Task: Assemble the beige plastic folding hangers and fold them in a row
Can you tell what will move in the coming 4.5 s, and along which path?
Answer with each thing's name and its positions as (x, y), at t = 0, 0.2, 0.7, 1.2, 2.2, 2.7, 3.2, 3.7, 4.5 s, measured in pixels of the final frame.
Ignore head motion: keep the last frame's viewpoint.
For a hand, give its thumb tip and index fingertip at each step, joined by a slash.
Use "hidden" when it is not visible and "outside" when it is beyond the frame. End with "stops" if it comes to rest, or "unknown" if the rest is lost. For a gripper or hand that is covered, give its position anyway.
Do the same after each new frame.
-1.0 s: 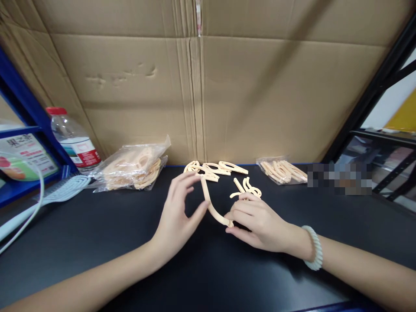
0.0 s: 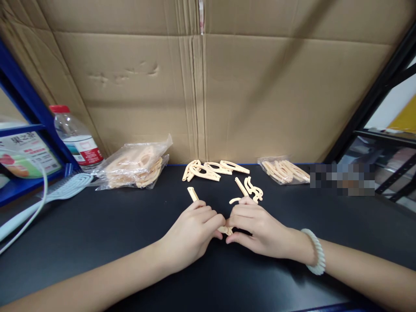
beige curved hanger arm: (199, 205) (199, 204) (204, 198) (208, 194) (206, 190) (207, 190) (207, 190) (207, 195) (207, 195)
beige hanger hook: (235, 202) (235, 202) (234, 188) (232, 192) (228, 190) stops
beige folding hanger: (206, 173) (206, 173) (206, 173) (206, 173) (206, 173) (206, 173) (206, 173) (206, 173) (213, 168)
left hand: (222, 226)/(222, 233) (221, 226)/(222, 234) (219, 221)/(222, 228) (215, 213)/(221, 215) (213, 220)/(223, 212) (214, 221)/(222, 216) (214, 220)/(222, 215) (201, 187)/(208, 183) (200, 175)/(202, 173)
right hand: (227, 238)/(232, 237) (226, 239)/(231, 237) (232, 215)/(226, 211) (231, 210)/(226, 208) (244, 200)/(235, 191) (256, 199)/(251, 193) (243, 204)/(242, 204) (234, 211)/(230, 209) (223, 239)/(209, 214)

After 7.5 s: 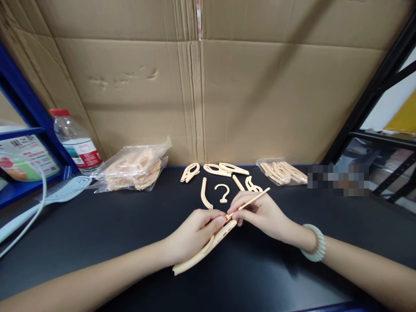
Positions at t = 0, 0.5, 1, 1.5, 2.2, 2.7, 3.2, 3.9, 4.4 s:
beige folding hanger: (208, 244) (207, 247) (207, 246) (205, 242) (212, 234) (214, 231) (217, 224) (212, 213) (208, 210)
small beige hanger end piece: (251, 200) (257, 215) (259, 215) (272, 208) (250, 182) (249, 185) (249, 185) hidden hidden
beige curved hanger arm: hidden hidden hidden hidden (222, 234) (224, 233) (226, 224) (245, 205) (244, 194)
left hand: (229, 217)/(229, 234) (230, 222)/(217, 240) (233, 220)/(219, 240) (232, 214)/(233, 232) (222, 211)/(223, 203) (219, 205)/(225, 198) (219, 198)/(229, 207) (215, 200)/(218, 208) (210, 195)/(214, 204)
right hand: (231, 215)/(230, 217) (238, 216)/(233, 228) (240, 215)/(235, 230) (248, 201)/(241, 213) (252, 185)/(248, 172) (249, 183)/(245, 180) (224, 242)/(225, 242) (237, 224)/(232, 233) (247, 191)/(241, 193)

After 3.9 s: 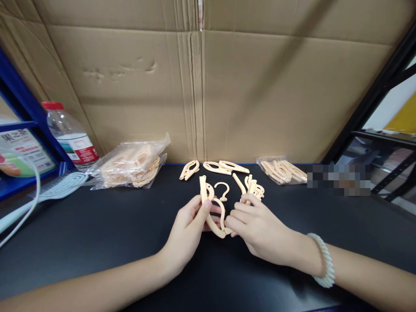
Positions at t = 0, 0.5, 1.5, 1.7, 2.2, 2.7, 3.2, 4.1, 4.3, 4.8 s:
beige folding hanger: (211, 212) (208, 210) (210, 210) (210, 210) (216, 213) (213, 211) (212, 206) (207, 226) (202, 235) (192, 211)
beige curved hanger arm: (246, 205) (245, 193) (236, 186) (239, 190) stops
small beige hanger end piece: hidden hidden hidden hidden hidden hidden (252, 218) (254, 239) (239, 225) (250, 183)
beige hanger hook: (220, 209) (216, 206) (218, 208) (219, 208) (226, 207) (233, 228) (216, 235) (209, 248) (210, 250) (205, 204)
left hand: (215, 199)/(218, 207) (210, 194)/(214, 203) (213, 195)/(217, 201) (215, 197)/(215, 205) (221, 204)/(222, 205) (219, 202)/(221, 197) (215, 202)/(221, 198) (206, 219)/(212, 222) (215, 213)/(213, 223) (200, 180)/(200, 187)
right hand: (237, 224)/(232, 233) (248, 190)/(242, 192) (239, 200)/(233, 201) (239, 209)/(224, 205) (229, 228)/(226, 232) (232, 219)/(222, 205) (238, 193)/(235, 189) (228, 216)/(235, 232) (230, 220)/(238, 238) (254, 179)/(248, 182)

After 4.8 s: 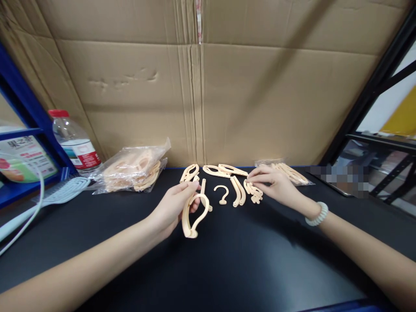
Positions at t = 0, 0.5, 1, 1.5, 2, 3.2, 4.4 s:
beige folding hanger: (192, 213) (201, 204) (209, 217) (212, 208) (201, 209) (199, 194) (200, 188)
beige hanger hook: (205, 206) (213, 194) (219, 202) (252, 194) (248, 201) (223, 192) (223, 192)
left hand: (200, 183)/(200, 190) (196, 181)/(199, 184) (210, 190)/(207, 195) (222, 223)/(230, 217) (225, 228)/(219, 236) (203, 206)/(207, 207) (209, 209)/(210, 208)
right hand: (252, 182)/(247, 185) (257, 187)/(245, 192) (230, 236)/(221, 225) (232, 223)/(232, 225) (230, 233)/(232, 236) (233, 203)/(226, 198) (254, 204)/(243, 185)

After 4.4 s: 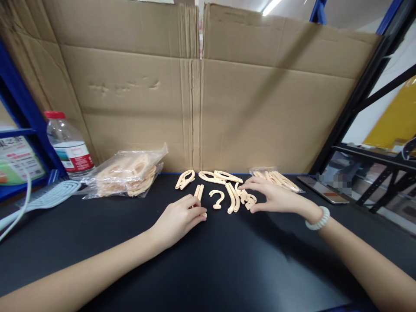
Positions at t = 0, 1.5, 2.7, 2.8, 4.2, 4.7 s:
beige folding hanger: (185, 179) (185, 179) (185, 179) (185, 179) (201, 186) (223, 225)
small clear bag of hanger parts: (276, 179) (278, 179) (285, 180) stops
left hand: (205, 216)/(206, 214) (204, 212)/(205, 211) (200, 208)/(202, 209) (200, 208)/(201, 209) (195, 199)/(198, 181) (211, 217)/(206, 203)
right hand: (248, 210)/(238, 191) (259, 182)/(253, 174) (240, 199)/(235, 186) (241, 198)/(235, 186) (231, 194)/(226, 191) (223, 217)/(222, 218)

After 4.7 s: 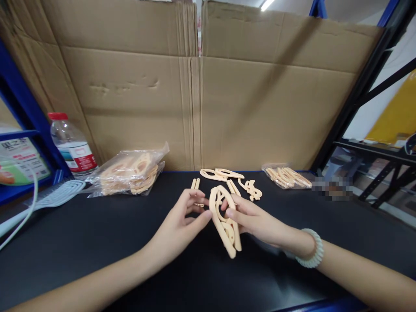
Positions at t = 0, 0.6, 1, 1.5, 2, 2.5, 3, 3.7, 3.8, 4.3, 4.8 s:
beige folding hanger: (225, 219) (217, 209) (215, 213) (210, 207) (210, 227) (198, 250) (200, 247) (206, 228) (208, 228) (210, 228) (212, 225)
small beige hanger end piece: hidden hidden hidden (243, 164) (240, 185) (238, 204) (261, 228) (244, 184) (244, 185) (241, 187) (241, 187)
left hand: (213, 212)/(208, 199) (215, 215)/(210, 212) (217, 216)/(210, 217) (212, 210)/(200, 211) (212, 207)/(216, 218) (223, 225)/(218, 243) (225, 223)/(219, 243) (213, 207)/(217, 202) (213, 208)/(217, 202) (212, 207)/(216, 197) (218, 213)/(218, 217)
right hand: (224, 212)/(223, 214) (233, 200)/(230, 190) (226, 207)/(227, 209) (242, 180)/(243, 184) (229, 203)/(233, 200) (223, 220)/(225, 226) (235, 217)/(231, 230) (252, 186)/(247, 175) (253, 184)/(248, 176) (225, 245)/(217, 232) (222, 246)/(222, 237)

